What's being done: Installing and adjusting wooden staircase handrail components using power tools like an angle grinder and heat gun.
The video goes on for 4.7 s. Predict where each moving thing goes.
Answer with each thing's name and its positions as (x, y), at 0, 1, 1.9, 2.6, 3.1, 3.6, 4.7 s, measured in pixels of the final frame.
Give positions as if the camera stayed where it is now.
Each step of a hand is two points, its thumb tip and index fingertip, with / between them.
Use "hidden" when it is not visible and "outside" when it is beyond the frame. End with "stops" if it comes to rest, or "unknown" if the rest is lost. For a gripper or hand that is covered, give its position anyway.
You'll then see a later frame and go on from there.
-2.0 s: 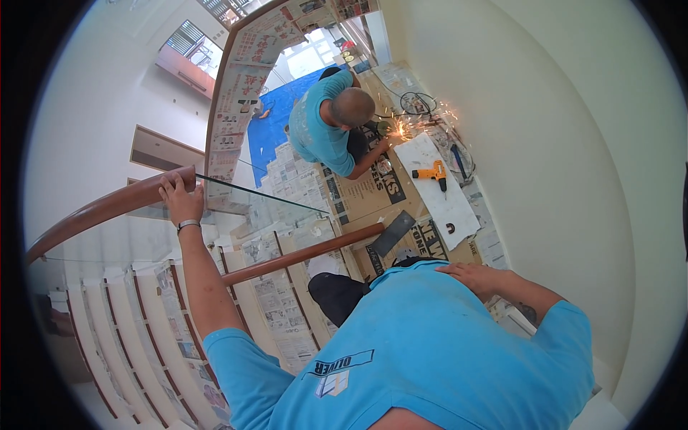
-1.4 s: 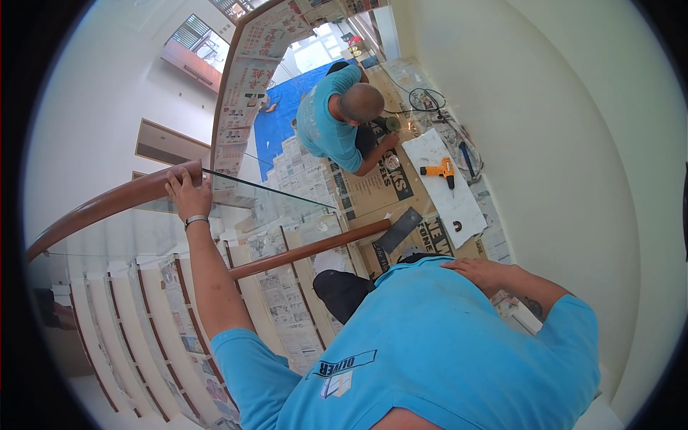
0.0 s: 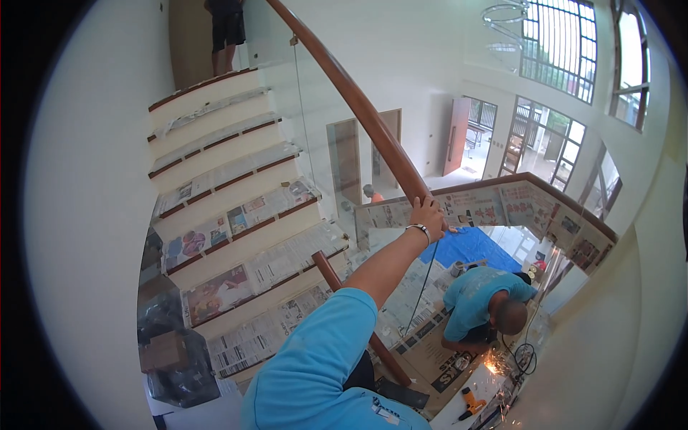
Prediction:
left hand: (441, 235)/(439, 211) (438, 232)/(440, 212) (433, 228)/(434, 213) stops

